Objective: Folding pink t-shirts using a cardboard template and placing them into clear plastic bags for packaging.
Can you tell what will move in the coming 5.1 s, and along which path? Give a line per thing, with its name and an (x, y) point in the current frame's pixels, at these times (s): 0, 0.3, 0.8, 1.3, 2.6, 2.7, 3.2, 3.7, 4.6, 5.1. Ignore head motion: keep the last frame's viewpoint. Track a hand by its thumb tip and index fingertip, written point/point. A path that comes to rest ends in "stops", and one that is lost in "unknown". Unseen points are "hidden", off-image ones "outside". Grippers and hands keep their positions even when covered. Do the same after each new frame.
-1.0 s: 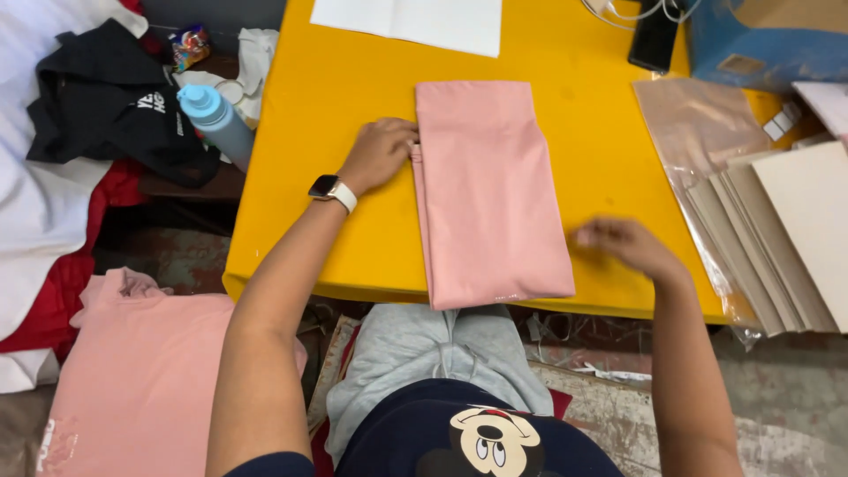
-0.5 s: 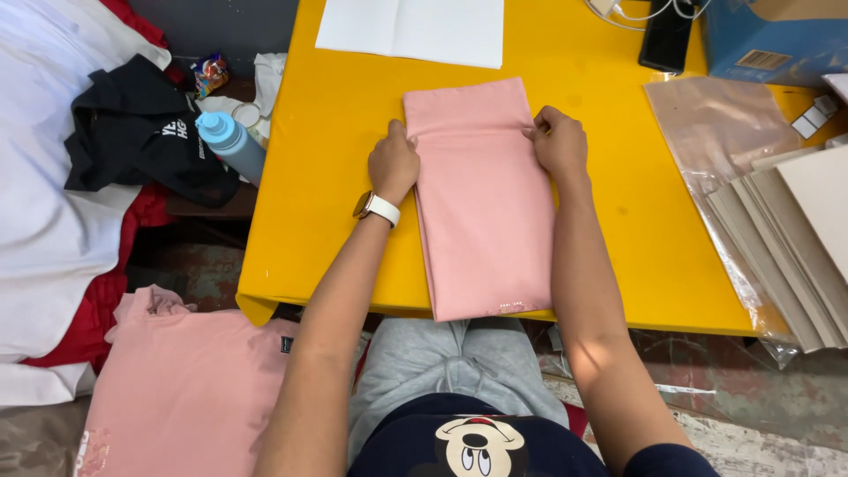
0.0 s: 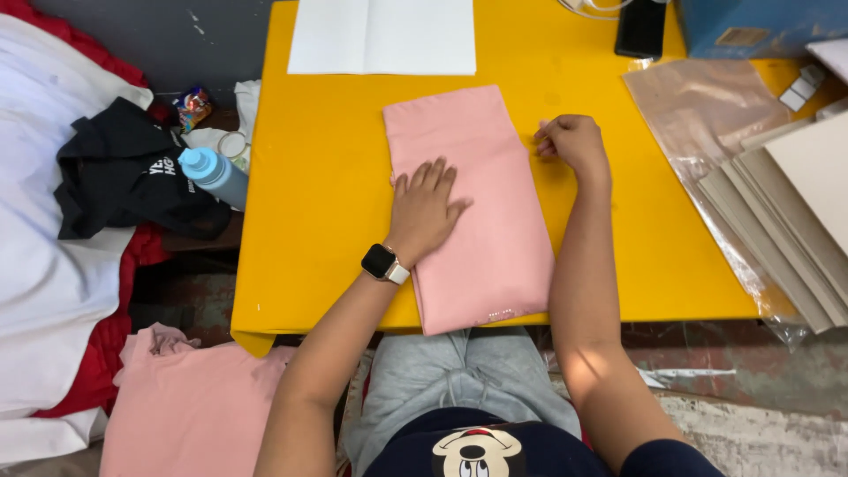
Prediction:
folded pink t-shirt with hang tag: (469, 209) (470, 208) (472, 205) (471, 204) (535, 93) (528, 165) (513, 195) (510, 182) (495, 173) (487, 173)
left hand: (465, 200)/(454, 170) (471, 202)/(458, 166) (388, 170)/(388, 175) (397, 173)/(387, 164) (431, 108)/(406, 108) (453, 202)/(433, 196) (476, 256)/(498, 246) (491, 226)/(493, 221) (481, 269)/(488, 254) (553, 213)/(552, 193)
right hand: (541, 125)/(536, 137) (531, 154)/(521, 142) (525, 137)/(525, 141) (521, 146)/(523, 141) unknown

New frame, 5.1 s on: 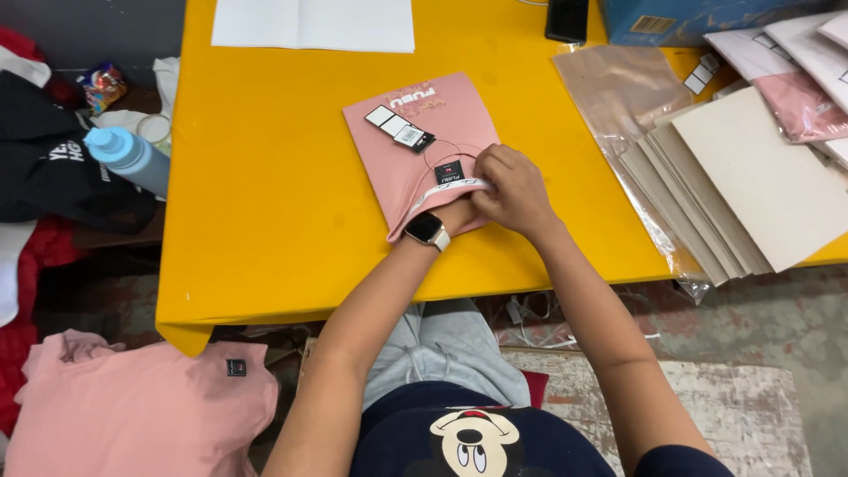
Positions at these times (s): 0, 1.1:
folded pink t-shirt with hang tag: (427, 152) (445, 158)
left hand: (493, 190)/(491, 171) (505, 216)/(502, 212)
right hand: (480, 189)/(485, 178) (527, 225)/(516, 227)

